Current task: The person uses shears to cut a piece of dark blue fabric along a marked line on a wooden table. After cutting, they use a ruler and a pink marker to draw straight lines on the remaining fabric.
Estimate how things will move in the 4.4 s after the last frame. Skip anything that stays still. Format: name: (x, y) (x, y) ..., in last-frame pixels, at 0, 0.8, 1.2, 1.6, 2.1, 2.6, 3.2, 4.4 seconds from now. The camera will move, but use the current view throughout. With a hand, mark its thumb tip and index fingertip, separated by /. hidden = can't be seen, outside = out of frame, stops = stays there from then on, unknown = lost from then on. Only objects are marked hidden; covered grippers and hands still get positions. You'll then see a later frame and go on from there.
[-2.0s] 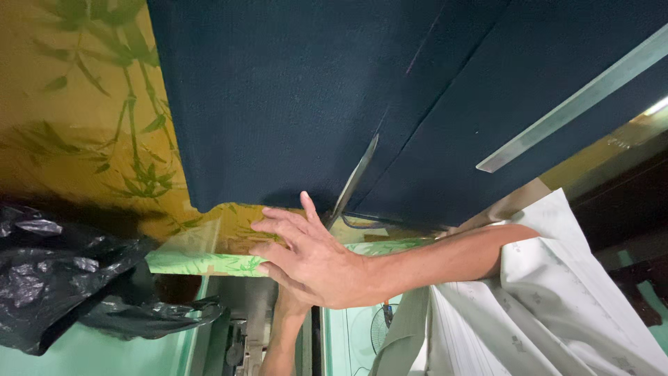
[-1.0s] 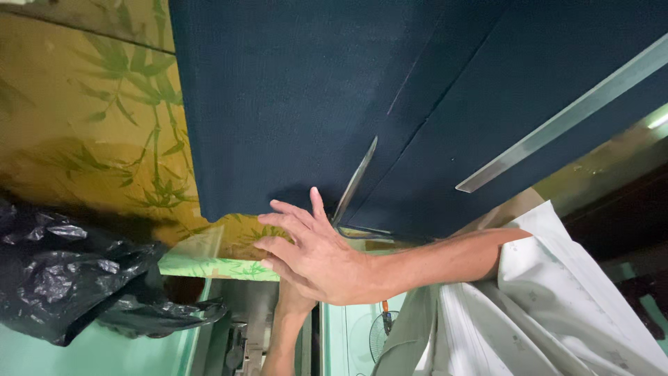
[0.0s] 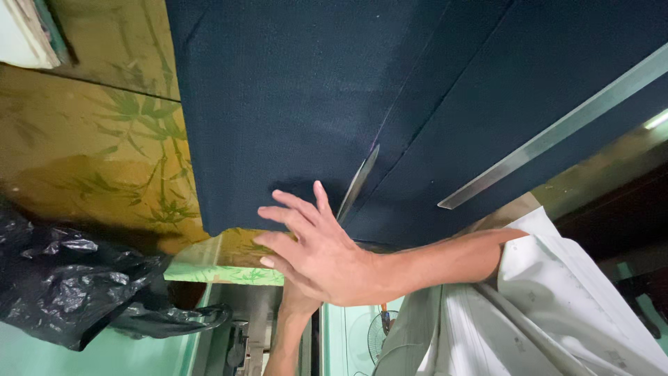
metal tailor's shears: (345, 209) (348, 196) (346, 194) (343, 192) (322, 211) (326, 215) (366, 174) (365, 172)
left hand: (340, 261)/(319, 223) (341, 253)/(318, 213) (335, 240)/(317, 204) (341, 248)/(330, 225) (321, 246)/(311, 260) (324, 249)/(318, 260) (340, 253)/(339, 247) (356, 235)/(340, 199)
right hand: (275, 270)/(263, 245) (280, 256)/(267, 229) (278, 254)/(265, 229) (299, 283)/(291, 263) (433, 300)/(438, 295) (360, 301)/(353, 267) (309, 246)/(298, 212) (306, 236)/(295, 201)

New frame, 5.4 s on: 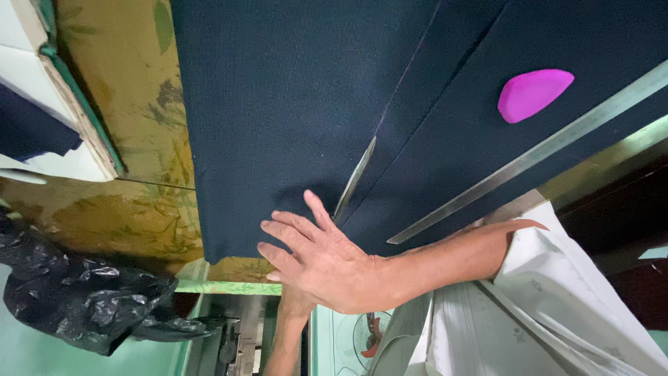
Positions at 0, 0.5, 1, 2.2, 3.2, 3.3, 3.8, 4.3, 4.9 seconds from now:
metal tailor's shears: (342, 206) (341, 207) (339, 205) (343, 191) (339, 190) (338, 188) (339, 185) (339, 186) (345, 184)
left hand: (338, 265)/(322, 232) (337, 259)/(318, 224) (341, 261)/(318, 224) (344, 252)/(321, 220) (347, 245)/(317, 210) (347, 248)/(315, 213) (343, 243)/(319, 213) (342, 243)/(320, 216) (344, 245)/(322, 218)
right hand: (280, 283)/(267, 248) (278, 278)/(266, 245) (276, 277)/(264, 245) (279, 266)/(267, 232) (276, 258)/(263, 226) stops

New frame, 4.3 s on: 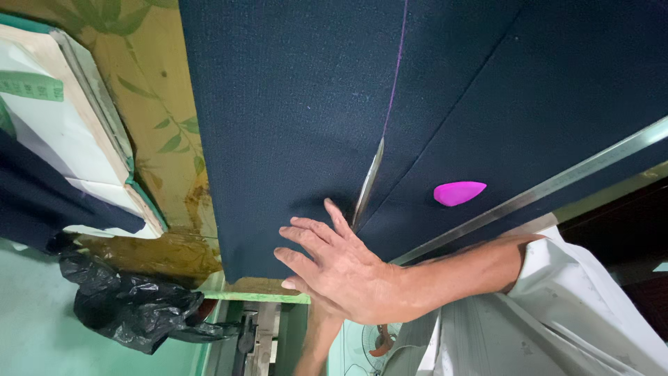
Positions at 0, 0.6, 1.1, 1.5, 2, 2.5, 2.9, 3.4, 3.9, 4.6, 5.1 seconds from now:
metal tailor's shears: (360, 211) (365, 208) (368, 202) (365, 196) (365, 190) (363, 188) (360, 193) (366, 188) (369, 186) (373, 177) (373, 177)
left hand: (357, 270)/(337, 239) (357, 269)/(339, 240) (369, 263)/(344, 228) (363, 249)/(342, 214) (363, 249)/(342, 214) (362, 244)/(337, 206) (364, 244)/(335, 202) (366, 238)/(338, 198) (371, 231)/(339, 192) (375, 219)/(341, 184) (379, 217)/(342, 183)
right hand: (293, 289)/(280, 253) (292, 288)/(282, 252) (290, 276)/(281, 235) (288, 270)/(279, 231) (283, 260)/(271, 221) (278, 258)/(267, 217) (276, 262)/(265, 222) (276, 256)/(265, 216) (282, 252)/(271, 212) stops

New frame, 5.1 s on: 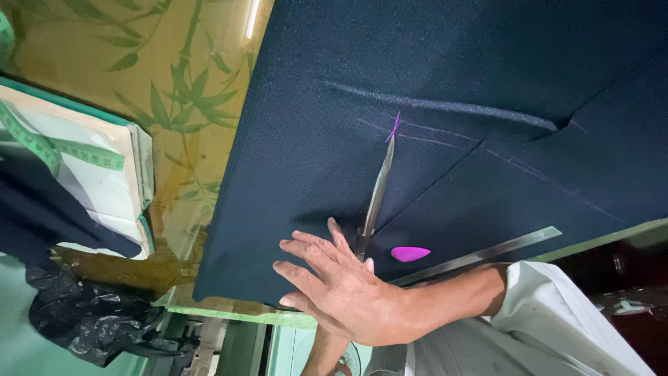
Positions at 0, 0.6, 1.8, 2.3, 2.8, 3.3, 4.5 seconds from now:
metal tailor's shears: (367, 230) (361, 221) (327, 228) (330, 237) (325, 354) outside outside
left hand: (372, 268)/(338, 234) (370, 262)/(343, 236) (314, 295)/(311, 288) (323, 305)/(320, 306) (369, 315)/(369, 323) (373, 312)/(383, 324) (380, 306)/(395, 317)
right hand: (291, 308)/(279, 269) (290, 303)/(276, 265) (299, 325)/(283, 290) (304, 334)/(290, 300) (281, 246)/(278, 233) unknown

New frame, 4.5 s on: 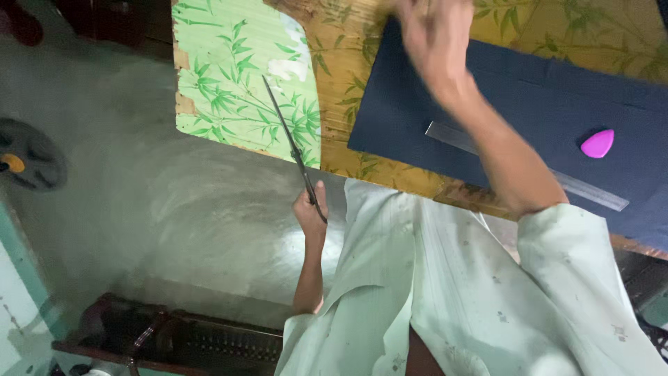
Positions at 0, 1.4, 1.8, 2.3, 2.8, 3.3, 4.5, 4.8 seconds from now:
metal tailor's shears: (297, 157) (306, 56) (361, 42) stops
long metal ruler: (532, 170) (532, 170) (532, 170) (559, 133) (528, 159) (392, 161) (384, 185) (369, 194)
pink triangular tailor's chalk: (598, 144) (598, 144) (598, 144) (598, 144) (598, 144) (598, 144) (450, 93) (564, 109)
left hand: (321, 182)/(318, 202) (284, 89)/(269, 82) (310, 81)/(307, 74) (312, 88)/(305, 82) (273, 98)/(288, 98) (321, 161)/(332, 164) (331, 192)/(338, 191) (328, 200)/(334, 202)
right hand: outside/(414, 2) (594, 203)/(600, 198) (551, 179)/(559, 175) (527, 165)/(545, 158) (501, 184)/(509, 187) (484, 144)/(486, 142) (386, 100)/(387, 89) (511, 126)/(518, 122)

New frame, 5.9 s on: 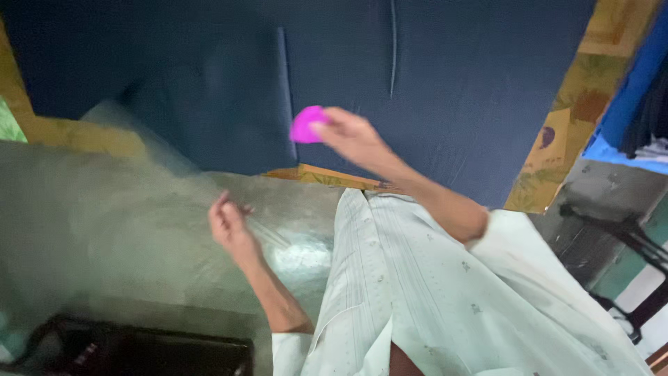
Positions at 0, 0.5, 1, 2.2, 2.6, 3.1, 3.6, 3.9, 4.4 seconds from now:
long metal ruler: (214, 190) (275, 112) (277, 111) (269, 104) (269, 103) (268, 106) (267, 106) (225, 121) (342, 128)
pink triangular tailor's chalk: (308, 124) (363, 117) (350, 93) (231, 11) (232, 16) (226, 22) (221, 26) (426, 1) (658, 69)
left hand: (229, 205)/(228, 194) (283, 126)/(262, 112) (284, 123)/(264, 107) (276, 119)/(258, 105) (275, 119)/(258, 105) (276, 119)/(257, 105) (275, 120)/(257, 107) (250, 146)/(236, 139) (352, 136)/(351, 133)
right hand: (315, 132)/(307, 122) (377, 120)/(372, 114) (369, 103)/(367, 101) (277, 33)/(276, 26) (276, 36)/(278, 29) (272, 41)/(274, 35) (267, 43)/(276, 39) (445, 15)/(453, 2) (655, 71)/(635, 68)

